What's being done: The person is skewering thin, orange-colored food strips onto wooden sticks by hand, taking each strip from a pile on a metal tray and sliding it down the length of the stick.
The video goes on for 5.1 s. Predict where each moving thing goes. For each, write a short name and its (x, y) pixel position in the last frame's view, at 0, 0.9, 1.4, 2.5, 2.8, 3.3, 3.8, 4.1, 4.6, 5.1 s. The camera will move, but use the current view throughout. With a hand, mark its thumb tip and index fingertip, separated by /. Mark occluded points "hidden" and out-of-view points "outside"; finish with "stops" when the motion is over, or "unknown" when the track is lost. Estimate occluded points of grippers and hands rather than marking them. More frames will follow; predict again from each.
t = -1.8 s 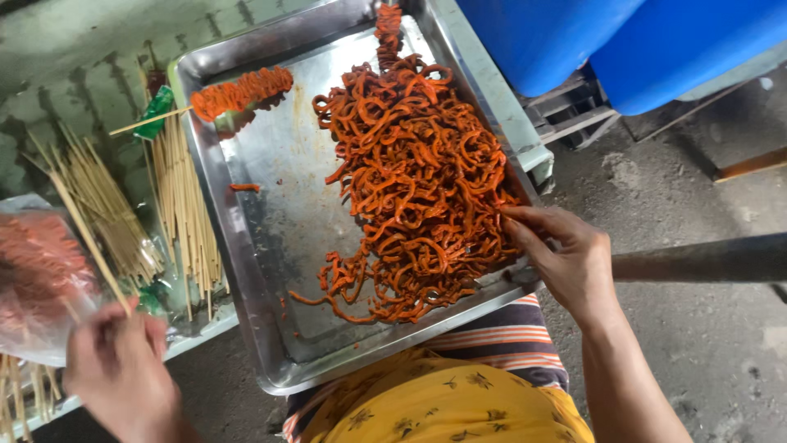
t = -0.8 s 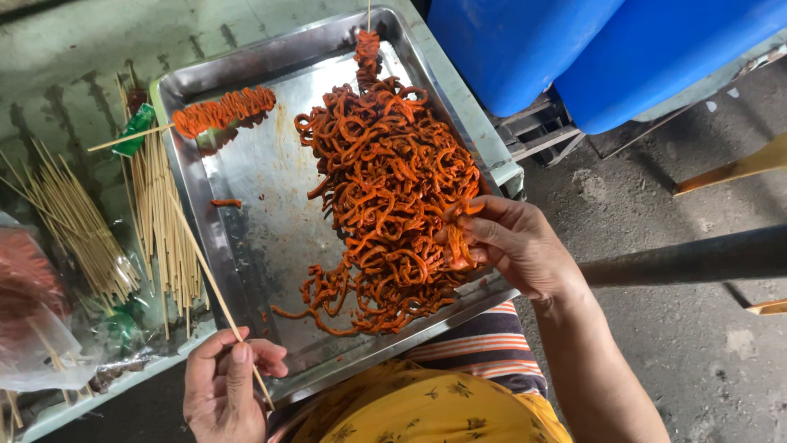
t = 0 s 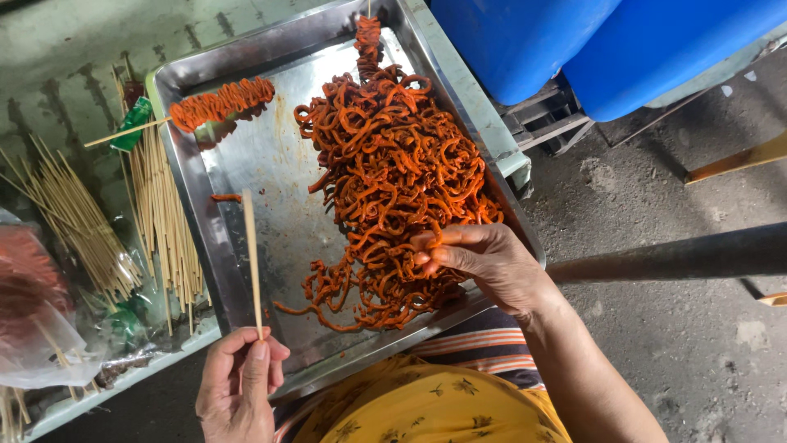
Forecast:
wooden skewer: (256, 293) (341, 318) (347, 316) (359, 319) stops
orange food strip: (432, 247) (425, 255) (426, 259) (433, 247) (425, 248) (423, 251) stops
left hand: (262, 348)/(264, 335) (317, 357)/(316, 335) (322, 348)/(324, 331) (341, 348)/(341, 318) (342, 347)/(342, 317) (337, 354)/(336, 319) (336, 357)/(335, 323) (337, 354)/(337, 323) (334, 357)/(334, 323) (343, 352)/(342, 317)
right hand: (440, 252)/(427, 248) (438, 246)/(425, 236) (446, 248)/(432, 236) (445, 237)/(428, 226) (439, 240)/(430, 229) (439, 244)/(432, 239) (437, 245)/(428, 240) (438, 248)/(430, 243) (440, 254)/(429, 255) (442, 251)/(425, 231)

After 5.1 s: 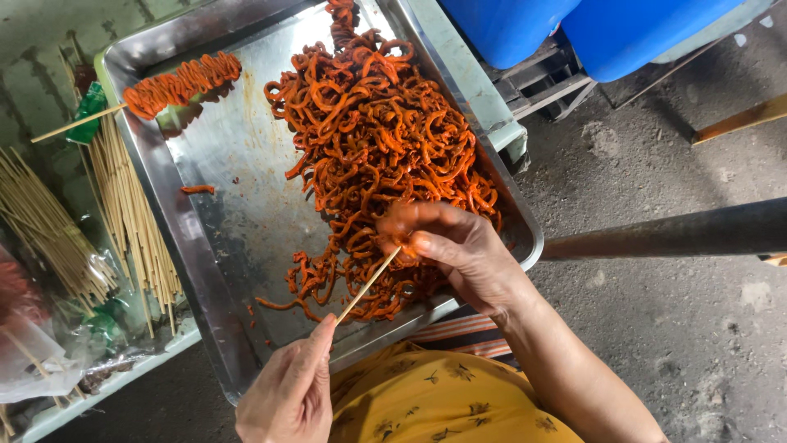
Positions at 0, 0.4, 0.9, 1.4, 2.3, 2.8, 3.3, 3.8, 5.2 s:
wooden skewer: (342, 316) (337, 310) (342, 313) (336, 314) (332, 316) (348, 290) (307, 288) (294, 303) (270, 309)
orange food strip: (405, 247) (396, 231) (407, 236) (397, 237) (391, 237) (368, 257) (314, 280) (301, 298) (276, 304)
long orange food strip: hidden hidden hidden hidden hidden hidden hidden (428, 256) (490, 158)
left hand: (328, 348)/(324, 313) (325, 341)/(322, 309) (332, 335)/(326, 309) (324, 342)/(320, 311) (319, 340)/(311, 315) (335, 315)/(327, 290) (291, 320)/(285, 307) (277, 336)/(270, 324) (253, 347)/(241, 328)
right hand: (425, 241)/(407, 219) (438, 230)/(405, 237) (430, 227)/(424, 220) (421, 243)/(419, 222) (413, 250)/(404, 227) (394, 269)/(376, 250) (427, 249)/(430, 235) (439, 260)/(434, 248) (522, 147)/(509, 151)

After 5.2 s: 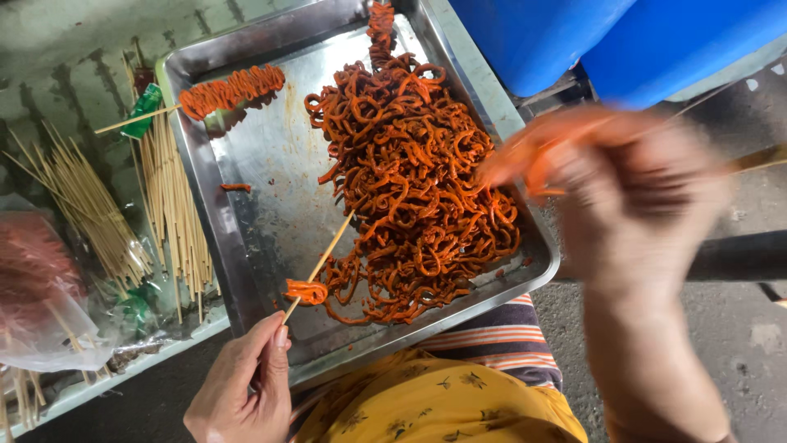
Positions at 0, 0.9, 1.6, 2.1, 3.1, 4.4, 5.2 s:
wooden skewer: (300, 295) (347, 310) (346, 301) (343, 305) (346, 310) stops
orange food strip: (306, 292) (355, 304) (349, 305) (351, 299) (363, 298) stops
long orange food strip: (531, 160) (418, 243) (410, 239) (406, 240) (419, 241) (414, 243) (412, 243)
left hand: (282, 330)/(273, 310) (327, 343)/(320, 317) (317, 350)/(311, 319) (324, 347)/(319, 314) (332, 332)/(324, 312) (332, 329)/(325, 304) (328, 343)/(323, 315)
right hand: (562, 150)/(548, 155) (428, 227)/(413, 217) (422, 235)/(408, 220) (413, 241)/(398, 232) (445, 222)/(438, 216) (440, 226)/(427, 221) (428, 247)/(424, 230)

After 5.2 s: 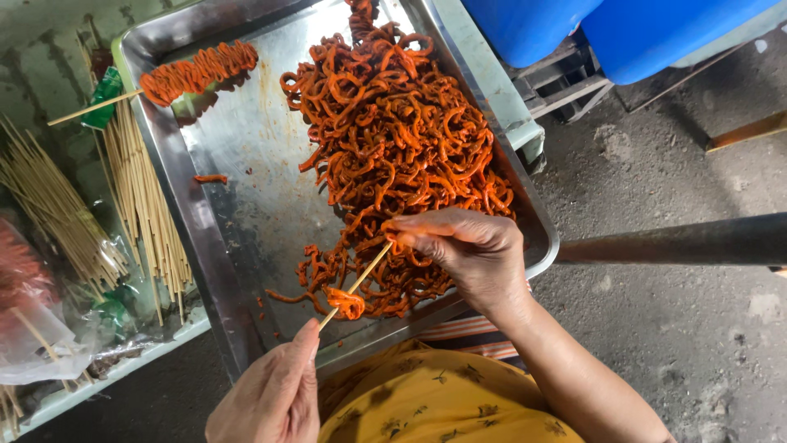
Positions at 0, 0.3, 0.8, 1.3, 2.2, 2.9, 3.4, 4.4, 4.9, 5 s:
wooden skewer: (332, 313) (335, 309) (331, 288) (344, 299) (346, 300) (342, 299) (342, 293) (354, 294) (345, 287) (345, 288)
orange food strip: (346, 303) (351, 296) (336, 289) (354, 291) (354, 297) (352, 292) (346, 291) (359, 292) (350, 287) (350, 289)
long orange food strip: (397, 239) (395, 242) (380, 236) (402, 241) (401, 242) (402, 239) (404, 241) (405, 238) (395, 231) (394, 231)
left hand: (314, 348)/(305, 321) (320, 338)/(310, 313) (305, 332)/(298, 308) (323, 326)/(314, 307) (320, 339)/(314, 312) (321, 331)/(314, 307) (311, 327)/(303, 303) (326, 324)/(318, 304) (319, 323)/(312, 306) (319, 324)/(312, 305)
right hand: (414, 242)/(410, 224) (412, 247)/(405, 229) (411, 263)/(404, 236) (443, 213)/(439, 204) (432, 228)/(431, 209) (436, 222)/(429, 208) (437, 230)/(435, 215) (429, 208)/(419, 195) (437, 218)/(425, 205) (435, 220)/(426, 204)

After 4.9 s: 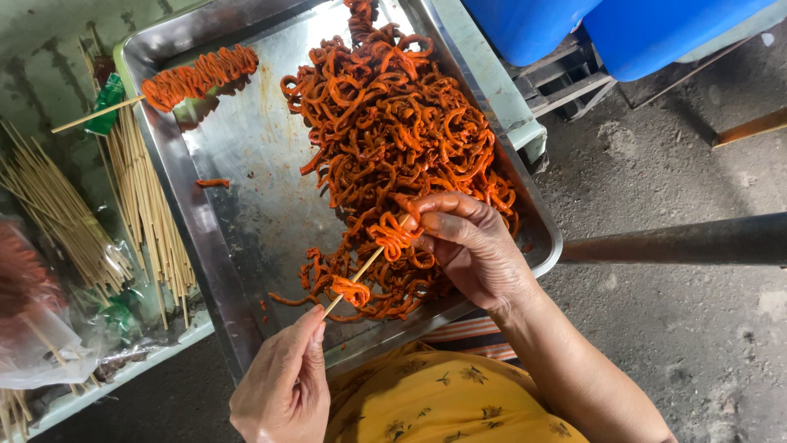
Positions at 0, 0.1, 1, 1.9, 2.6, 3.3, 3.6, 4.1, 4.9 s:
wooden skewer: (346, 290) (345, 291) (351, 288) (350, 289) (350, 288) (351, 289) (345, 290) (332, 307) (307, 293)
orange food strip: (350, 290) (350, 292) (355, 291) (353, 291) (353, 291) (354, 294) (350, 290) (360, 283) (321, 278)
long orange food strip: (395, 234) (394, 234) (401, 233) (397, 233) (398, 230) (397, 231) (385, 235) (366, 267) (326, 263)
left hand: (319, 326)/(313, 309) (319, 327)/(313, 308) (324, 325)/(316, 306) (320, 341)/(314, 312) (320, 327)/(311, 309) (323, 333)/(315, 314) (322, 325)/(311, 306) (326, 328)/(319, 305) (293, 322)/(291, 310)
right hand: (436, 221)/(425, 208) (435, 223)/(425, 207) (435, 218)/(428, 205) (429, 218)/(426, 204) (433, 209)/(422, 198) (437, 219)/(414, 197) (410, 222)/(390, 209) (383, 264)/(377, 253) (456, 223)/(456, 184)

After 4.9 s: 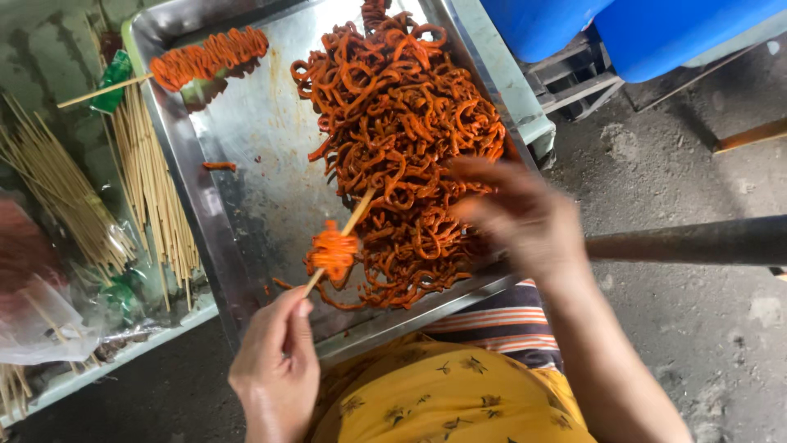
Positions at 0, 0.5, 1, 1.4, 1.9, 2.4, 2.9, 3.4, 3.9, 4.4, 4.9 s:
wooden skewer: (316, 277) (288, 277) (293, 277) (298, 277) (297, 278) (300, 293) (323, 309) (327, 318) (329, 321) (330, 355) (319, 358)
orange food strip: (330, 262) (297, 258) (307, 260) (311, 261) (311, 259) (322, 265) (345, 281) (347, 289) (354, 293) (362, 318) (354, 319)
long orange food strip: (336, 247) (302, 242) (311, 246) (315, 246) (316, 244) (330, 251) (355, 268) (355, 275) (363, 279) (371, 304) (366, 306)
orange food strip: hidden hidden hidden hidden (467, 214) (438, 243) (433, 268) (429, 291) (425, 247) stops
left hand: (301, 305)/(300, 292) (277, 302)/(271, 292) (281, 304)/(275, 292) (285, 304)/(279, 293) (286, 302)/(280, 290) (297, 304)/(291, 295) (322, 316)/(314, 315) (326, 326)/(316, 318) (321, 331)/(317, 318) (328, 358)/(323, 346) (314, 375)/(311, 352)
right hand: (468, 212)/(470, 174) (446, 265)/(435, 245) (438, 239)/(424, 218) (408, 197)/(404, 182) (475, 209)/(464, 201) (434, 234)/(427, 244) (423, 277)/(430, 271) (440, 294)/(428, 282) (441, 243)/(425, 241) (440, 232)/(418, 234) (439, 237)/(421, 239)

